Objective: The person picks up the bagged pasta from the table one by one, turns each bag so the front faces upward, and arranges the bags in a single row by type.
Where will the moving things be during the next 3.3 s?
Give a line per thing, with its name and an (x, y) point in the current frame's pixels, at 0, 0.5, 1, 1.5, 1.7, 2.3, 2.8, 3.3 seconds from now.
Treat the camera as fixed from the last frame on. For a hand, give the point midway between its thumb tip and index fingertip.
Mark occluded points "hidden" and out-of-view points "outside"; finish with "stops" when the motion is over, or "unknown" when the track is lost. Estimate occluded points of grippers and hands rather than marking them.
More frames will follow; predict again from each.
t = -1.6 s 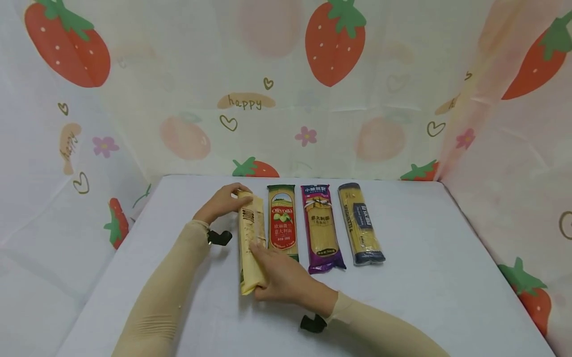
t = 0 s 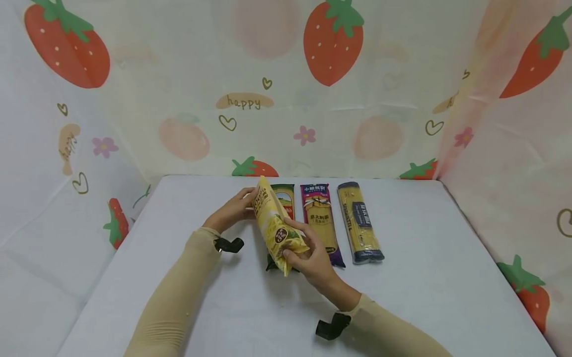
yellow pasta bag: (277, 225) (275, 224) (269, 228) (263, 234) (259, 230) (247, 224) (241, 225) (237, 225)
left hand: (258, 189) (252, 191) (249, 190) (248, 189) (245, 187) (241, 187) (239, 191) (238, 190)
right hand: (281, 230) (284, 231) (281, 242) (272, 248) (266, 244) (251, 239) (245, 238) (242, 238)

